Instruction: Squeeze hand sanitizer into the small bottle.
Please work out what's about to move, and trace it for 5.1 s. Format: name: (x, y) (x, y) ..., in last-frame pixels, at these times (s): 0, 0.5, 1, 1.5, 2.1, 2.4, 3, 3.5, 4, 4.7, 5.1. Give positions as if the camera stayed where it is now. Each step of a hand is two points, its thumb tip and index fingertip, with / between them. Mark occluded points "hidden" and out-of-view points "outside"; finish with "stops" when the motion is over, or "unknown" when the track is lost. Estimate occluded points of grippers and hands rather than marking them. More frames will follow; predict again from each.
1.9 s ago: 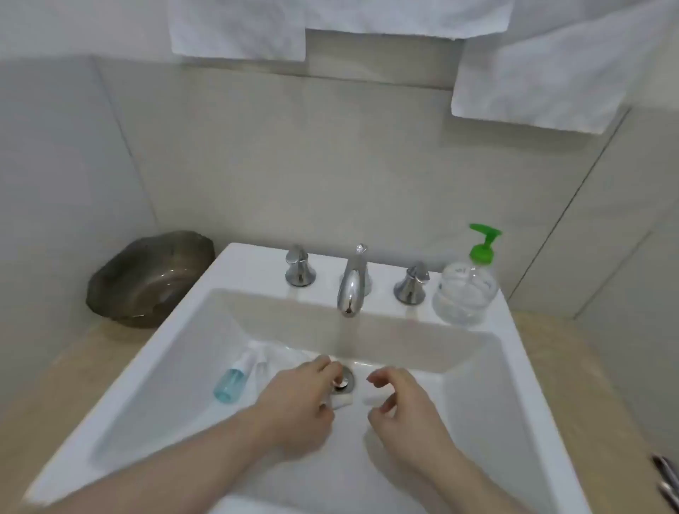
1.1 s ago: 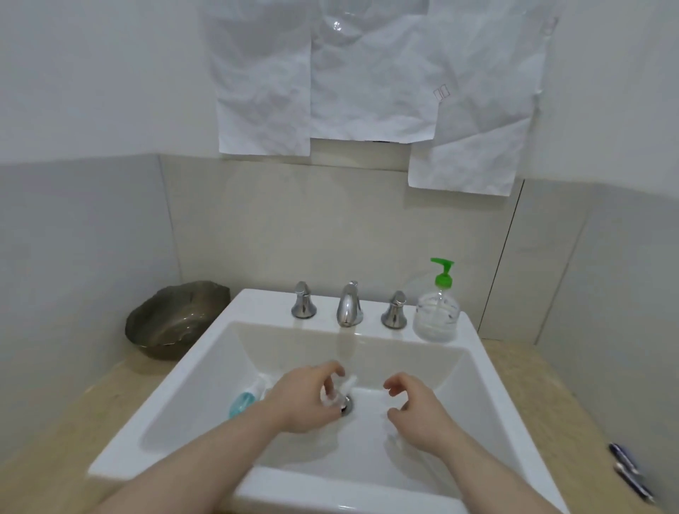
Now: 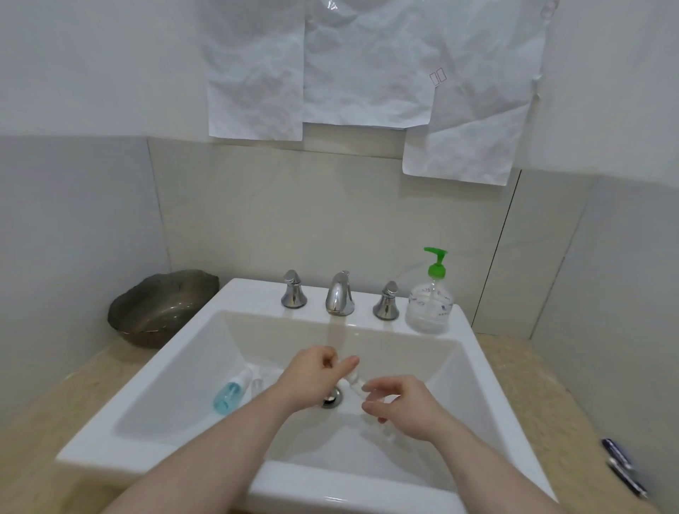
clear hand sanitizer bottle with green pump: (430, 301) (430, 301) (430, 301) (430, 301) (430, 301) (430, 301) (426, 300) (420, 344) (386, 398) stops
small clear bottle: (368, 394) (369, 391) (387, 387) (383, 383) (370, 365) (358, 348) (344, 345) (339, 345) (343, 353) (350, 351) (354, 354)
white spray cap: (349, 378) (349, 374) (329, 375) (339, 418) (342, 401) stops
left hand: (357, 358)/(333, 373) (351, 356)/(336, 373) (328, 351)/(311, 376) (331, 416)/(328, 409) (368, 367)/(368, 362) (358, 351)/(354, 351) (347, 355)/(343, 352) (341, 354)/(341, 341) (347, 366)/(342, 354) (359, 365)/(357, 347) (362, 366)/(363, 347)
right hand: (365, 404)/(364, 392) (368, 400)/(367, 386) (383, 396)/(384, 381) (381, 391)/(386, 384) (366, 380)/(378, 368) (366, 374)/(378, 358) (412, 285)/(443, 262) (416, 320)/(422, 319) (378, 370)/(379, 362) (393, 338)/(377, 362) (389, 342)/(373, 359)

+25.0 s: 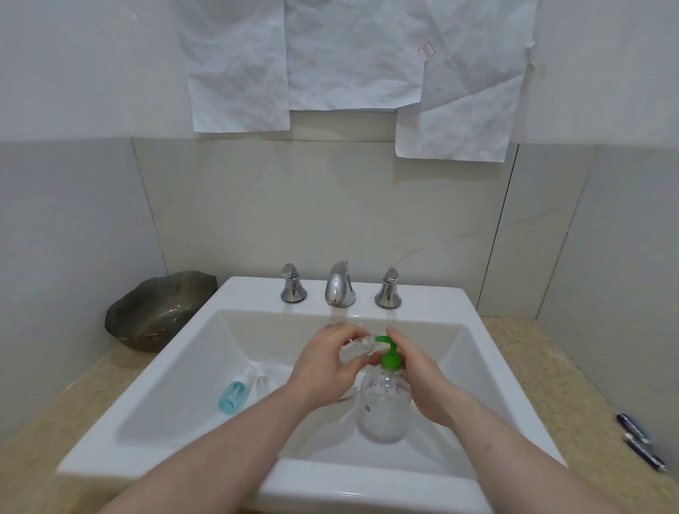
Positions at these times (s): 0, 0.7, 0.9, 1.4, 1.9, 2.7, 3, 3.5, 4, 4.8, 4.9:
small clear bottle: (359, 347) (359, 347) (356, 347) (357, 347) (356, 346) (358, 348) (360, 348) (360, 348) (360, 348) (343, 342) (339, 341)
left hand: (371, 355)/(370, 340) (369, 354)/(370, 337) (367, 354)/(368, 338) (367, 355)/(369, 338) (368, 354)/(369, 337) (373, 354)/(370, 338) (379, 354)/(372, 341) (379, 354)/(372, 341) (375, 355)/(372, 340) (354, 347)/(352, 335) (352, 344)/(349, 334)
right hand: (385, 331)/(370, 355) (384, 332)/(371, 359) (385, 332)/(369, 354) (383, 332)/(368, 356) (383, 332)/(369, 354) (384, 332)/(368, 353) (386, 332)/(369, 351) (387, 333)/(369, 352) (386, 335)/(371, 352) (370, 362)/(375, 354) (373, 358)/(382, 352)

